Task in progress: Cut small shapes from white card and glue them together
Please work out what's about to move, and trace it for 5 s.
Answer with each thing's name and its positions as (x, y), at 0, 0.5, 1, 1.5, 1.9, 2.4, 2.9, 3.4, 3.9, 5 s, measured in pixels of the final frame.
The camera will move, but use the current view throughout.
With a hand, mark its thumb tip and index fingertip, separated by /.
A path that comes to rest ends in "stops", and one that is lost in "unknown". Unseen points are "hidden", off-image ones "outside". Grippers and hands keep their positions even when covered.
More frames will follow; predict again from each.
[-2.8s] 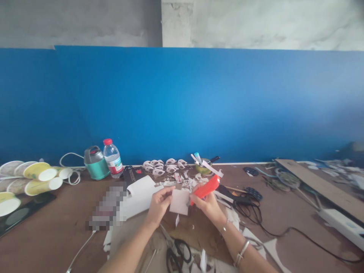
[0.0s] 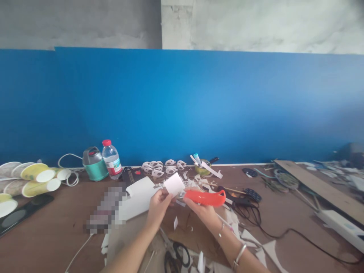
small white card piece: (174, 186) (176, 186) (176, 186) (176, 187) (177, 188) (178, 189) (178, 189) (179, 190) (179, 191) (171, 189)
red utility knife: hidden (203, 199) (203, 198) (203, 196) (204, 194) (205, 194) (204, 193) (205, 193) (205, 191) (197, 207)
left hand: (173, 193)/(171, 195) (175, 194)/(172, 196) (175, 195)/(172, 197) (176, 195)/(173, 197) (176, 196)/(174, 197) (175, 196)/(175, 197) (174, 195)/(175, 193) (172, 194)/(176, 191) (171, 194)/(176, 190) (161, 190)/(163, 186)

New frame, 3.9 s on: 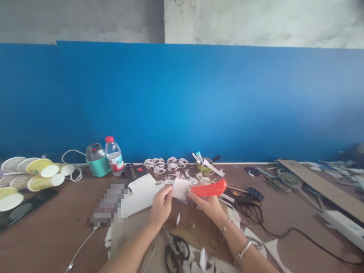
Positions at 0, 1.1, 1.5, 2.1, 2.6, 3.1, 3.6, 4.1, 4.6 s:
small white card piece: (181, 189) (173, 186) (177, 192) (184, 191) (184, 193) (182, 192) (183, 194) (186, 197) (187, 198)
red utility knife: (208, 190) (200, 205) (197, 224) stops
left hand: (174, 191)/(178, 188) (163, 187)/(165, 183) (166, 187)/(170, 184) (179, 194)/(180, 195) (180, 196)/(183, 198) (177, 192)/(178, 196) (178, 195)/(179, 198) (178, 193)/(176, 199) (178, 195)/(178, 202)
right hand: (191, 193)/(191, 193) (194, 195)/(188, 189) (198, 194)/(188, 190) (191, 188)/(191, 190) (189, 189)/(188, 193) (187, 195)/(186, 196) (187, 196)/(184, 195) (189, 195)/(189, 195) (189, 198)/(187, 198)

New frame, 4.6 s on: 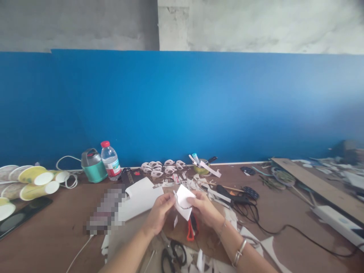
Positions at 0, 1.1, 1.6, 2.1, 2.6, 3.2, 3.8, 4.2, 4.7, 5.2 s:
small white card piece: (184, 199) (181, 199) (183, 203) (182, 205) (180, 209) (184, 195) (185, 197) (184, 191) (169, 190) (161, 185)
left hand: (175, 197)/(176, 204) (174, 193)/(179, 195) (173, 193)/(176, 202) (173, 194)/(178, 201) (177, 200)/(179, 203) (178, 198)/(178, 202) (167, 190)/(165, 197) (175, 196)/(173, 198) (167, 191)/(167, 190) (158, 187)/(158, 186)
right hand: (186, 200)/(185, 200) (184, 197)/(180, 199) (184, 202)/(181, 203) (185, 203)/(183, 209) (184, 209)/(180, 214) (184, 197)/(180, 193) (185, 197)/(184, 197) (184, 194)/(182, 194) (200, 188)/(195, 185) (177, 229)/(174, 234)

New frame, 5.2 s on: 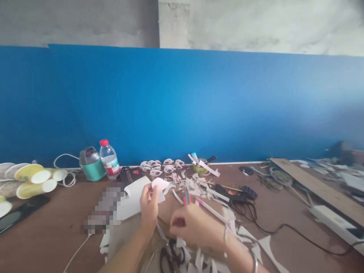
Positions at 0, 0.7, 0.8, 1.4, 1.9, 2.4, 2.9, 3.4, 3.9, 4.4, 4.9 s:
small white card piece: (160, 184) (153, 183) (150, 183) (154, 183) (160, 182) (162, 182) (162, 182) (162, 183) (163, 183) (168, 186) (169, 186)
black-handled scissors: (168, 253) (175, 231) (176, 226) (187, 188) (184, 189) (180, 199) (180, 198) (180, 197) stops
left hand: (157, 186)/(157, 185) (151, 186)/(148, 182) (148, 187)/(145, 182) (153, 184)/(151, 179) (162, 186)/(156, 179) (165, 187)/(159, 179) (166, 187)/(159, 179) (166, 188)/(160, 179) (167, 188)/(160, 179) (170, 190)/(164, 182) (171, 191)/(165, 182)
right hand: (175, 228)/(173, 232) (187, 245)/(179, 237) (190, 233)/(179, 228) (189, 199)/(182, 186) (181, 197)/(181, 189) (175, 207)/(177, 198) (176, 205)/(177, 199) (177, 204)/(178, 199) (178, 200)/(179, 195) (181, 200)/(179, 195) (182, 198)/(180, 196)

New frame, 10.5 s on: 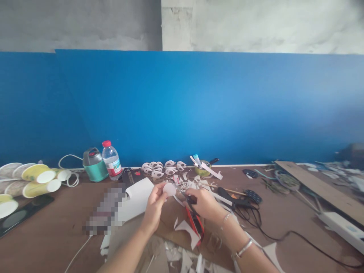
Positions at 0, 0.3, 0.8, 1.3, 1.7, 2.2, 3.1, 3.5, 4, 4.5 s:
left hand: (167, 191)/(167, 184) (166, 191)/(166, 184) (165, 191)/(166, 183) (164, 190)/(163, 181) (164, 190)/(161, 180) stops

